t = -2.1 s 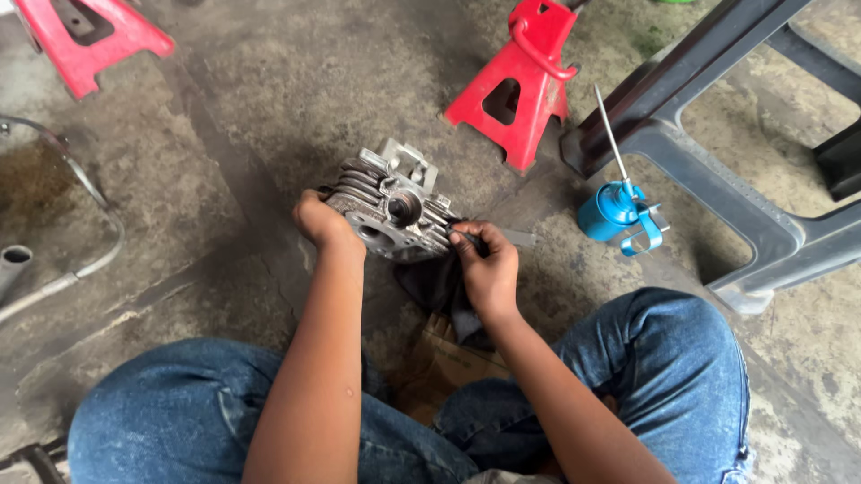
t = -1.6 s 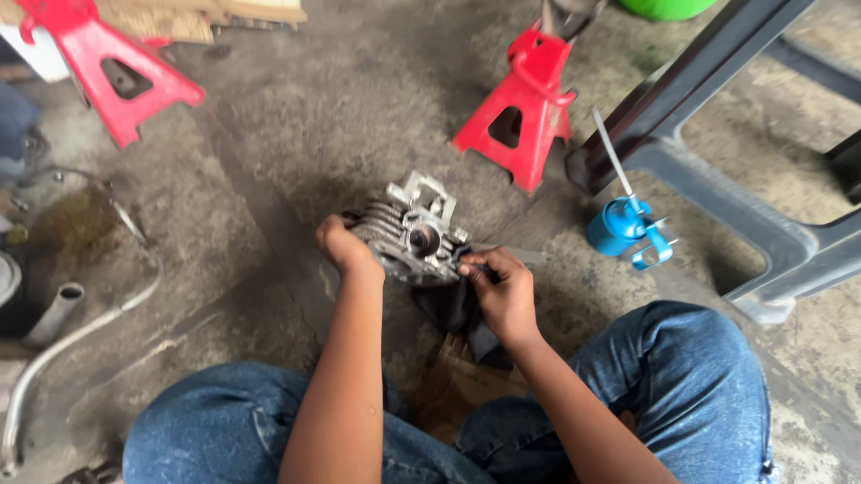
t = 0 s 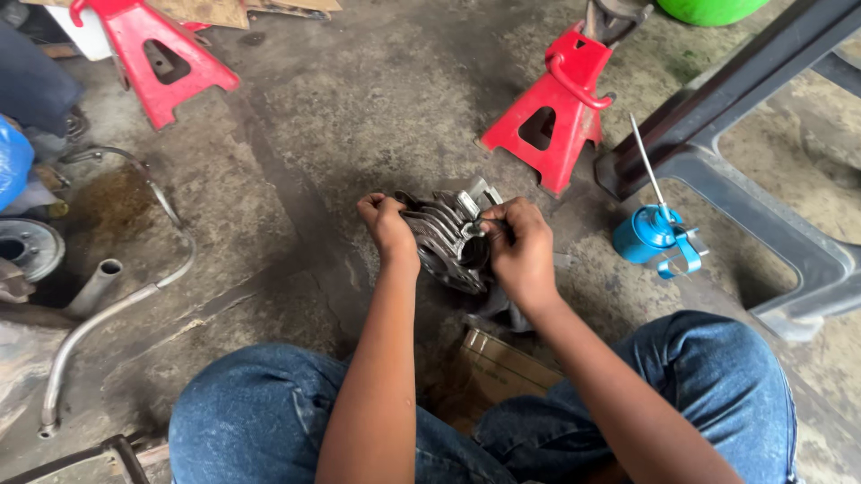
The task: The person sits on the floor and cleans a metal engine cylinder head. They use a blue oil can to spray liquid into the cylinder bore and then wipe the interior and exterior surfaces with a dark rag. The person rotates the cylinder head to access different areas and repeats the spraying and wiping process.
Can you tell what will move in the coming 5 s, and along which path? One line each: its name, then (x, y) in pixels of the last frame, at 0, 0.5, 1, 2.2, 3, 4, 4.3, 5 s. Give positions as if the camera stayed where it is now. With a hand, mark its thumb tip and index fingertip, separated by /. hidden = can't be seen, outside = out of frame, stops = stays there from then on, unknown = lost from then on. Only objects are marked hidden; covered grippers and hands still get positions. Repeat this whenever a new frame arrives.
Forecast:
metal engine cylinder head: (451, 238) (458, 246) (458, 243) (482, 248) (483, 278) (476, 256) (477, 248) (475, 241)
dark rag: (500, 298) (534, 285) (543, 265) (610, 265) (537, 313) (583, 312) (620, 289) (625, 308)
left hand: (396, 202)/(384, 197) (396, 201)/(385, 194) (402, 200)/(389, 191) (422, 209)/(405, 187) (420, 178)/(452, 198) (451, 142)/(415, 168) (467, 157)/(435, 179) (411, 181)/(396, 212)
right hand: (488, 225)/(492, 221) (521, 227)/(527, 222) (521, 235)/(522, 230) (564, 232)/(568, 235) (512, 264)/(487, 264) (539, 236)/(531, 243) (594, 211)/(583, 216) (621, 240)/(613, 233)

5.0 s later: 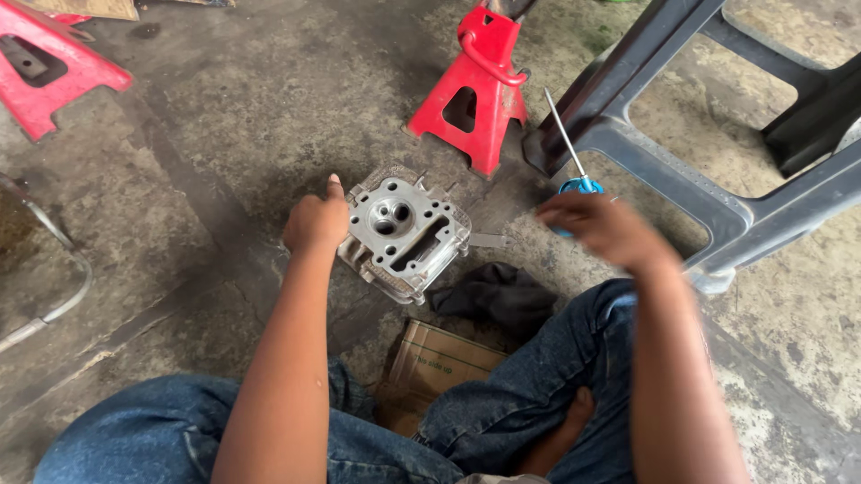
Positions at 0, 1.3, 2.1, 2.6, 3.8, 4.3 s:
metal engine cylinder head: (404, 234) (399, 217) stops
blue oil can: (579, 195) (543, 223) (549, 227) (490, 200) (442, 187) (383, 186)
left hand: (334, 177)/(326, 211) (352, 203)/(335, 217) (375, 181)/(360, 171) (521, 199)/(441, 189) (437, 168)/(419, 173) (391, 192)/(364, 225)
right hand: (550, 219)/(544, 213) (586, 202)/(577, 210) (586, 203)/(579, 212) (564, 182)/(539, 200) (512, 188)/(499, 193) (400, 254)/(387, 217)

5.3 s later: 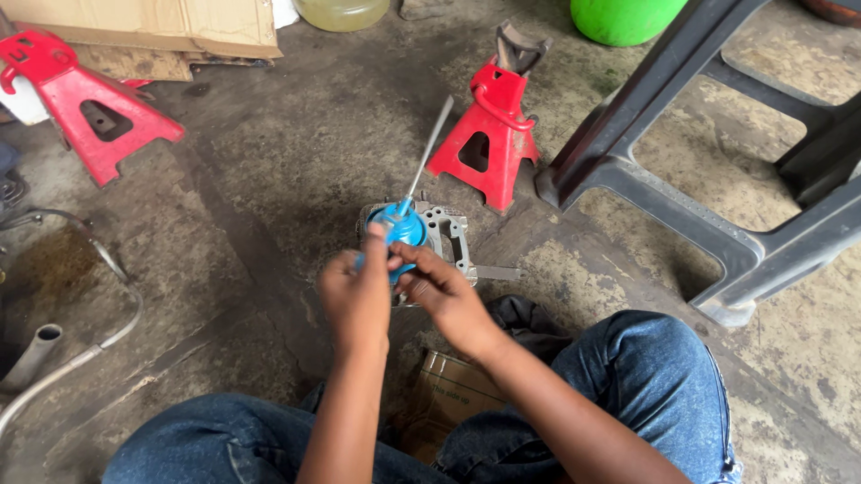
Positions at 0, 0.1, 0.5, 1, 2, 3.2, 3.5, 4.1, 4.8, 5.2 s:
blue oil can: (397, 239) (375, 264) (290, 268) (313, 269) (319, 268) (329, 261) (335, 256) (323, 254) (319, 258) (309, 261)
left hand: (375, 229)/(386, 265) (323, 215)/(339, 253) (266, 201)/(250, 255) (300, 213)/(282, 260) (303, 227)/(295, 257) (300, 225)/(298, 249) (295, 222)/(285, 250) (282, 217)/(270, 246) (270, 211)/(265, 233) (268, 210)/(260, 232)
right hand: (406, 284)/(392, 252) (440, 260)/(425, 248) (471, 217)/(454, 213) (457, 226)/(441, 216) (457, 225)/(443, 214) (477, 206)/(462, 191) (487, 192)/(470, 174) (480, 193)/(465, 172) (484, 195)/(465, 176) (478, 202)/(457, 186)

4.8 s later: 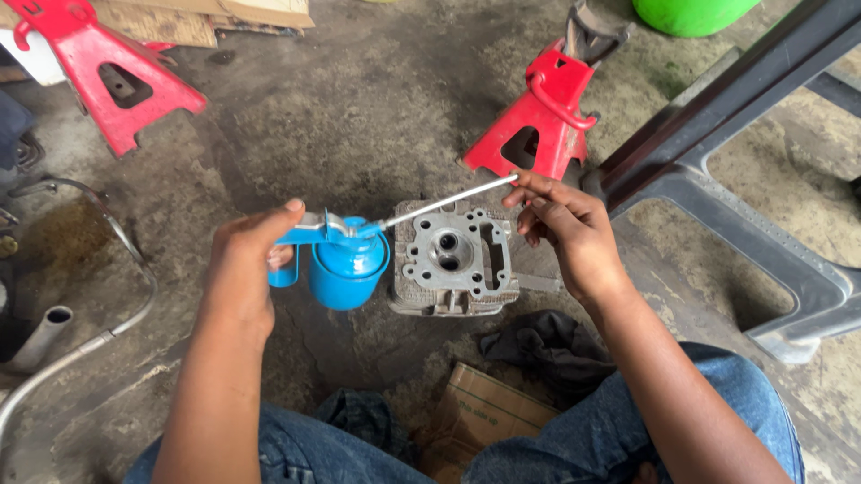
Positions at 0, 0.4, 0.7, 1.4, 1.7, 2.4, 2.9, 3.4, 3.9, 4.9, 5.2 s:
blue oil can: (347, 265) (335, 265) (330, 269) (329, 274) (331, 277) (331, 275) (317, 276) (318, 278) (321, 273) (307, 277) (308, 269)
left hand: (296, 208)/(289, 233) (292, 206)/(282, 229) (292, 211)/(283, 236) (299, 217)/(292, 241) (300, 219)/(292, 242) (301, 220)/(292, 247) (304, 226)/(300, 252) (305, 225)/(298, 248) (307, 228)/(299, 256) (297, 222)/(283, 260) (293, 224)/(277, 264)
right hand: (539, 204)/(518, 180) (529, 210)/(504, 189) (520, 219)/(495, 190) (510, 224)/(484, 194) (510, 227)/(484, 197) (511, 228)/(483, 197) (502, 238)/(470, 213) (501, 240)/(472, 213) (502, 240)/(473, 215) (487, 243)/(459, 216) (492, 241)/(456, 216)

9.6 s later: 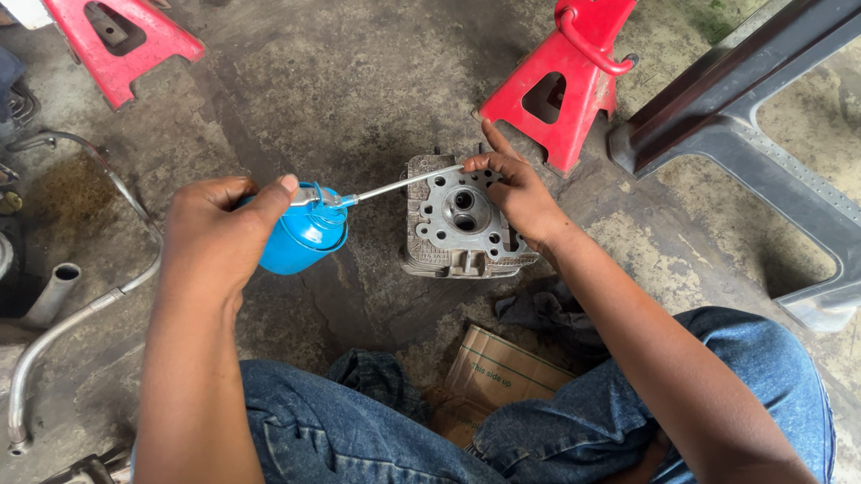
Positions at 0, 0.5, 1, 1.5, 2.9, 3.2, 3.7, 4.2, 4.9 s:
blue oil can: (304, 231) (307, 236) (310, 224) (310, 222) (317, 230) (316, 233) (319, 239) (304, 243) (273, 233)
left hand: (289, 183)/(277, 220) (289, 180)/(280, 220) (295, 183)/(274, 226) (291, 176)/(265, 222) (307, 187)/(275, 232) (305, 190)/(279, 234) (310, 187)/(286, 234) (289, 179)/(270, 227) (219, 172)/(227, 186)
right hand: (497, 196)/(466, 173) (495, 196)/(468, 172) (496, 198)/(469, 173) (499, 195)/(474, 170) (494, 199)/(461, 174) (494, 198)/(461, 173) (495, 201)/(459, 175) (502, 195)/(464, 168) (532, 184)/(498, 141)

